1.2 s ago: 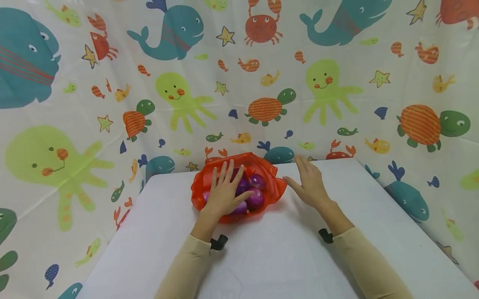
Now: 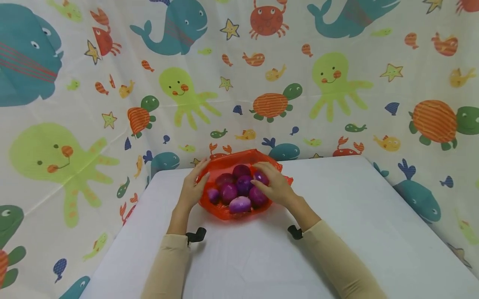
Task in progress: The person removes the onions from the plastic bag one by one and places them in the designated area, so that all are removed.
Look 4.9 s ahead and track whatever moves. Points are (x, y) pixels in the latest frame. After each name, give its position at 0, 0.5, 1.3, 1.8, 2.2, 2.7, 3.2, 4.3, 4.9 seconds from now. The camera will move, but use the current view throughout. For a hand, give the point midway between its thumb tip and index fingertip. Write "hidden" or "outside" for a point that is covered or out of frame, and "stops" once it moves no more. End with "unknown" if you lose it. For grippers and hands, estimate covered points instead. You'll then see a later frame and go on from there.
large purple onion: (258, 196) (258, 196) (258, 196) (272, 172) (301, 159) (321, 161) (333, 164) (357, 175) (367, 178)
right hand: (247, 176) (249, 186) (250, 198) (263, 173) (292, 158) (313, 158) (327, 161) (354, 171) (363, 174)

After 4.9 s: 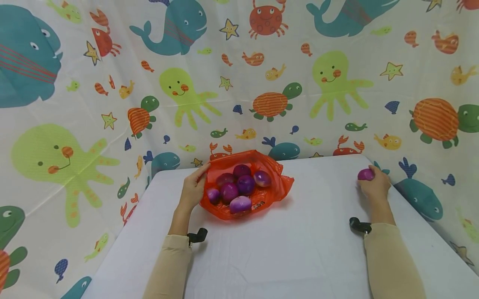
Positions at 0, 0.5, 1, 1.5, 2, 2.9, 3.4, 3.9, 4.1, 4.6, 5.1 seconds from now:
right hand: (364, 174) (363, 170) (341, 150) (303, 154) (289, 157) (263, 168) (249, 179) (236, 192) (232, 195) (229, 205) (229, 207)

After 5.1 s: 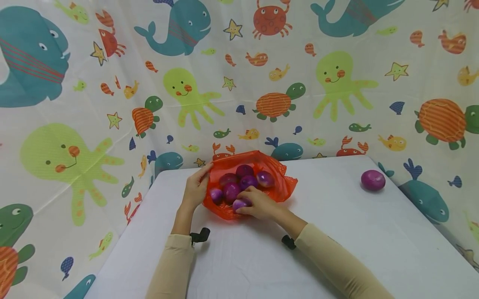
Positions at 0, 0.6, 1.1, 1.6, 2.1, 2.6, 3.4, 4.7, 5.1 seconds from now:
pale purple and white onion: (243, 205) (244, 201) (250, 189) (263, 177) (274, 168) (291, 163) (311, 160) (335, 162) (340, 164)
right hand: (232, 207) (234, 202) (241, 190) (255, 179) (266, 169) (283, 163) (304, 159) (330, 160) (334, 162)

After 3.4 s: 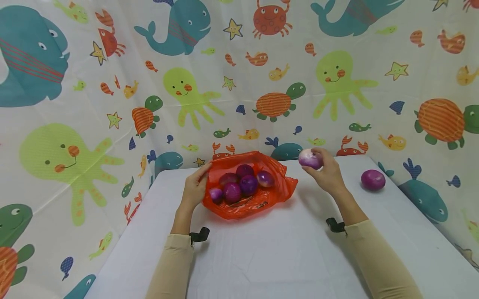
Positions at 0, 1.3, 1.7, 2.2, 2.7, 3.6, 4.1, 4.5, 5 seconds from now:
pale purple and white onion: (311, 159) (335, 162) (340, 164) (343, 168) (345, 172) (346, 177) (348, 178) stops
right hand: (304, 159) (330, 160) (333, 162) (337, 165) (341, 170) stops

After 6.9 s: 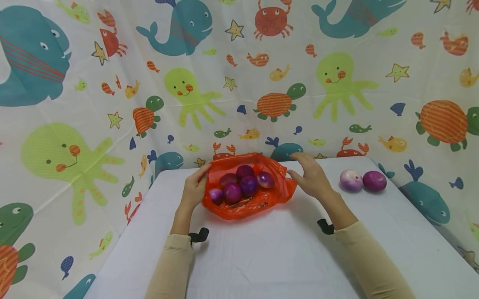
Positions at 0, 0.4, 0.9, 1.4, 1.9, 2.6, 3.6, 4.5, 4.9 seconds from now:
small purple onion with pale tip: (266, 179) (266, 179) (266, 179) (266, 179) (264, 179) (265, 181) (267, 184) (274, 173) (290, 164)
right hand: (285, 164) (274, 167) (256, 173) (248, 176) (251, 178) (255, 181) (257, 185) (266, 175) (282, 165)

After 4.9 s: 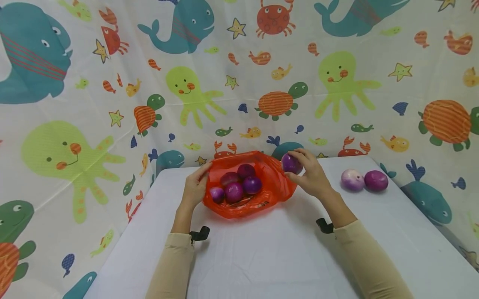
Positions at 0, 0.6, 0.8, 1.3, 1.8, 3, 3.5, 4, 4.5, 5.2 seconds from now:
small purple onion with pale tip: (292, 164) (305, 163) (308, 165) (314, 167) (321, 168) (325, 174) stops
right hand: (283, 164) (297, 162) (300, 163) (306, 165) (313, 166) (319, 174) (318, 177) (320, 176) (320, 175) (314, 168)

